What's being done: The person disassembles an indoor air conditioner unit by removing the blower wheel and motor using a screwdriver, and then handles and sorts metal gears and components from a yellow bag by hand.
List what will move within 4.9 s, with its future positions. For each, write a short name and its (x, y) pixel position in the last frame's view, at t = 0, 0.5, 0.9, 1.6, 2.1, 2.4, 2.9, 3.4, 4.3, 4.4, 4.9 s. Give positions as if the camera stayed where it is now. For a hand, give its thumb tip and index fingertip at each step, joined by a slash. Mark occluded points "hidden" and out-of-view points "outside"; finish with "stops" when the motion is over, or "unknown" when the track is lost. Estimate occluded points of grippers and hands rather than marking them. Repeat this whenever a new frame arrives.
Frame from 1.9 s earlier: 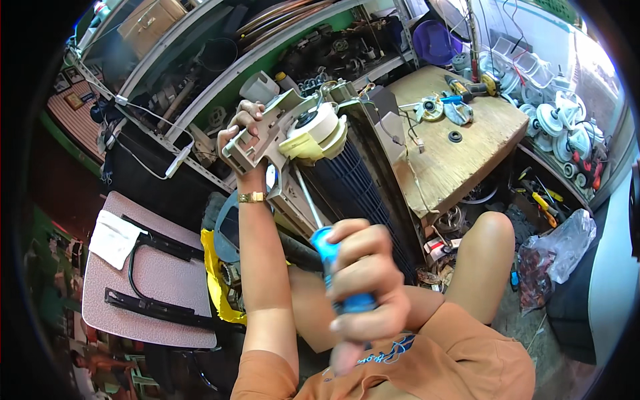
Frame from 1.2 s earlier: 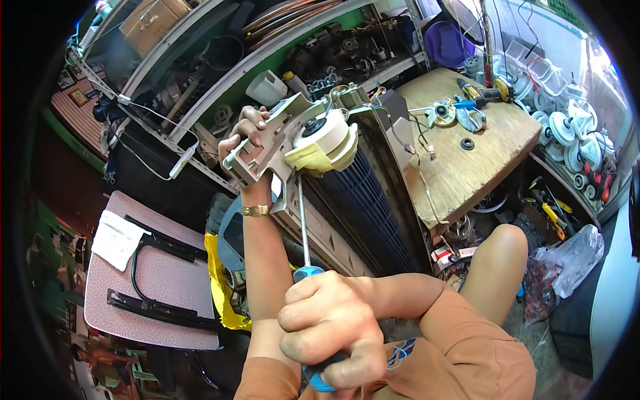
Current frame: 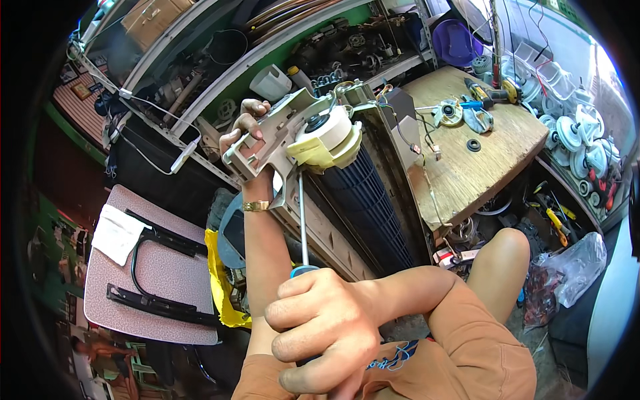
blue-handled screwdriver: (305, 269) (293, 286) (303, 277) (294, 264) (471, 173) (463, 152) (450, 168) stops
beige air conditioner housing: (344, 193) (332, 195) (340, 190) (340, 193) (335, 194) (333, 191) (324, 207) (325, 212) (322, 202) (326, 200) (321, 194)
yellowish plastic motor cover: (325, 153) (325, 153) (325, 153) (325, 153) (325, 153) (325, 153) (309, 143) (301, 145) (332, 130) (398, 109) hidden
left hand: (231, 135)/(255, 135) (254, 168)/(242, 152) (241, 188)/(262, 165) (288, 184)/(279, 178) (284, 189)/(276, 183) (293, 184)/(284, 180) (297, 189)/(286, 180) (298, 193)/(286, 186) (292, 189)/(281, 184) (289, 189)/(279, 183) (282, 191)/(272, 184)
right hand: outside/(285, 370) outside/(290, 381) outside/(296, 383) outside/(273, 353) (455, 178)/(466, 173) (440, 175)/(440, 167) (312, 171)/(310, 164) (308, 167)/(311, 164) (357, 113)/(361, 105) (420, 97)/(422, 93) (390, 279)/(382, 272)

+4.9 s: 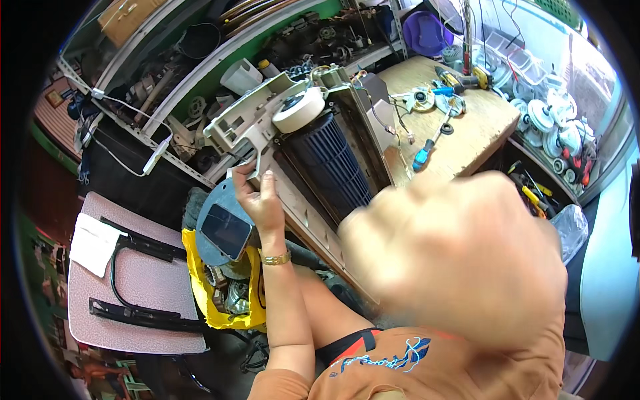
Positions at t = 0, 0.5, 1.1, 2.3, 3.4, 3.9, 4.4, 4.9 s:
beige air conditioner housing: (305, 175) (302, 195) (307, 177) (308, 187) (300, 183) (311, 177) (322, 179) (327, 188)
blue blower wheel with white motor: (328, 165) (344, 182) (342, 147) (340, 177) (372, 176) (450, 133) (491, 153) (495, 139)
circuit board box with wires: (380, 112) (380, 112) (380, 112) hidden hidden hidden (429, 133) (446, 141)
left hand: (264, 174)/(254, 168) (241, 207)/(219, 199) (263, 203)/(240, 194) (276, 168)/(267, 161) (289, 189)/(273, 180) (282, 198)/(271, 188) (268, 197)/(250, 184) (285, 190)/(272, 179)
right hand: (397, 244)/(388, 236) (415, 65)/(385, 57) (390, 61)/(392, 53) (321, 127)/(302, 94) (356, 181)/(385, 128) (447, 96)/(440, 70) (506, 122)/(496, 99) (506, 129)/(509, 84)

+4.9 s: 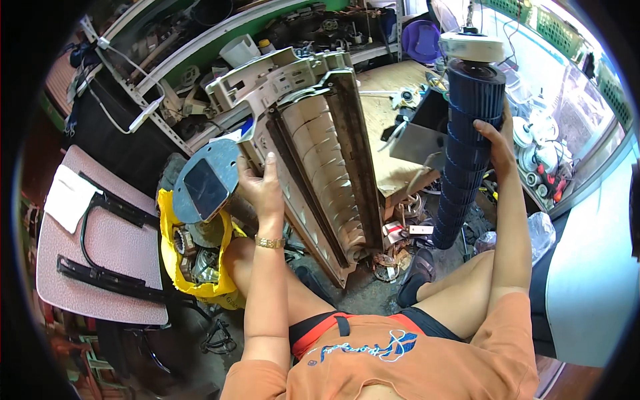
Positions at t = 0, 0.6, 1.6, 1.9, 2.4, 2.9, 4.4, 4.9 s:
beige air conditioner housing: (310, 155) (299, 140) (112, 377) (88, 384) (209, 351) stops
blue blower wheel with white motor: (468, 135) (511, 151) (494, 144) (488, 135) (469, 130) (447, 135) (339, 167) (330, 160)
circuit board box with wires: (422, 135) (449, 157) (478, 144) (468, 139) (447, 128) (399, 134) (413, 180) (413, 180)
left hand: (271, 153)/(259, 142) (243, 131)/(233, 117) (98, 366)/(95, 354) (161, 374)/(159, 370) (192, 354)/(188, 354) (201, 343)/(195, 345) (357, 180)/(309, 124) (322, 163)/(296, 119)
right hand: (478, 122)/(487, 89) (551, 141)/(554, 122) (525, 122)/(534, 100) (513, 115)/(524, 95) (499, 111)/(504, 86) (490, 110)/(470, 87) (330, 213)/(360, 150) (336, 228)/(359, 166)

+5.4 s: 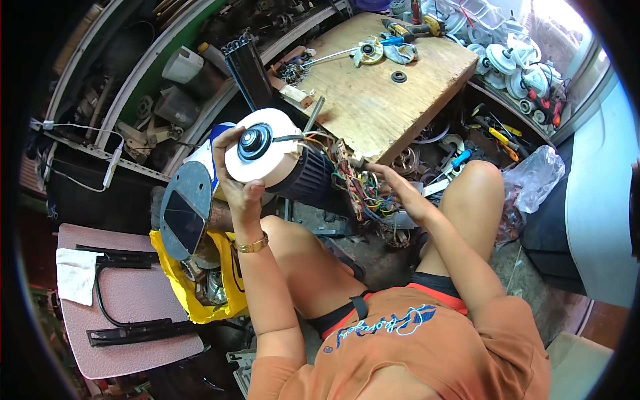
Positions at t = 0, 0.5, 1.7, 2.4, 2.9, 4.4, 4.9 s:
blue blower wheel with white motor: (288, 168) (269, 166) (281, 169) stops
circuit board box with wires: (368, 190) (345, 205) (377, 156) (386, 175) (394, 170) (401, 188) (401, 190)
left hand: (261, 181)/(234, 128) (220, 186)/(209, 141) (310, 151)/(314, 137) (281, 111)/(294, 89) (332, 146)/(319, 140) (338, 174)/(337, 171) (335, 172)/(336, 169)
right hand: (379, 181)/(370, 167) (346, 199)/(345, 189) (402, 118)/(397, 113) (415, 137)/(408, 134) (425, 138)/(428, 144) (459, 181)/(457, 180) (445, 186)/(445, 179)

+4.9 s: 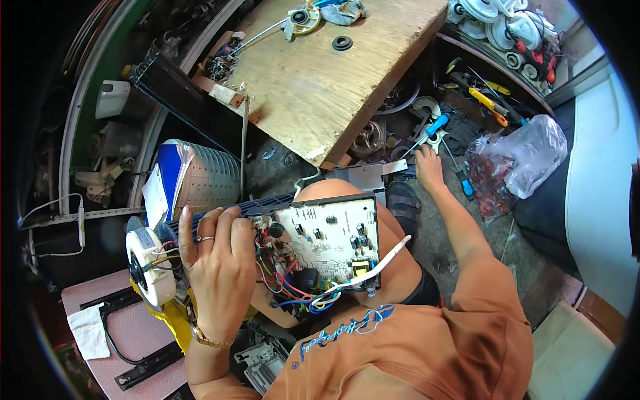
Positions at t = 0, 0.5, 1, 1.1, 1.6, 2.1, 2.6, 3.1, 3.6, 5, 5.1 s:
circuit board box with wires: (325, 245) (317, 244) (304, 256) (310, 252) (285, 259) (285, 259) (285, 259) (311, 251) (322, 246) stops
blue-handled scissors: hidden (411, 177) (454, 140) (459, 129) (434, 226) (343, 264) (332, 260) (365, 201) (322, 231) (432, 190) hidden
left hand: (241, 236)/(241, 231) (250, 236)/(248, 230) (276, 297)/(278, 316) (279, 292)/(275, 307) (417, 284)/(373, 206) (304, 207)/(236, 154) (268, 265)/(214, 236) (287, 293)/(229, 265) (310, 277)/(253, 246) (258, 281)/(247, 273) (255, 282)/(243, 273)
right hand: (419, 162)/(418, 154) (419, 181)/(421, 167) (498, 136)/(491, 133) (504, 125)/(495, 123) (485, 50)/(420, 38) (387, 255)/(372, 236) (398, 261)/(380, 224) (437, 218)/(404, 188) (392, 250)/(360, 227) (431, 186)/(436, 177) (408, 181)/(411, 167)

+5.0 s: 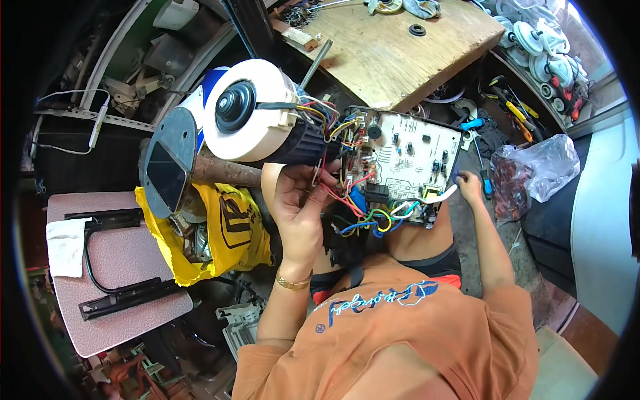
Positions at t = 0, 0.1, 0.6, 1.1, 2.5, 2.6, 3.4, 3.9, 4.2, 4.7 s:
blue blower wheel with white motor: (282, 128) (282, 128) (282, 128) (282, 128) (282, 128) (282, 128) (282, 128) (282, 128) (282, 128) (284, 95)
circuit board box with wires: (405, 160) (404, 161) (417, 151) (419, 126) (424, 102) (426, 94) (408, 76) (406, 64) (403, 50) (391, 34)
blue-handled scissors: (459, 178) hidden hidden hidden (457, 196) (457, 196) (457, 196) (457, 196) (457, 196) hidden
black plastic cover: (347, 248) (347, 248) (347, 248) (347, 248) (347, 248) (347, 248) (346, 228) (356, 218) (365, 228) (365, 228)
left hand: (326, 184)/(317, 172) (322, 185)/(312, 172) (357, 203)/(324, 158) (290, 229)/(289, 214) (334, 208)/(357, 182) (329, 223)/(317, 210) (370, 263)/(334, 241) (360, 249)/(354, 228) (343, 207)/(313, 187) (321, 111)/(267, 87)
right hand: (459, 174)/(464, 168) (447, 158)/(449, 149) (458, 132)/(456, 125) (453, 89)/(446, 82) (462, 74)/(465, 56) (468, 64)/(467, 49) (442, 56)/(433, 51) (445, 45)/(434, 38) (440, 28)/(430, 24) outside

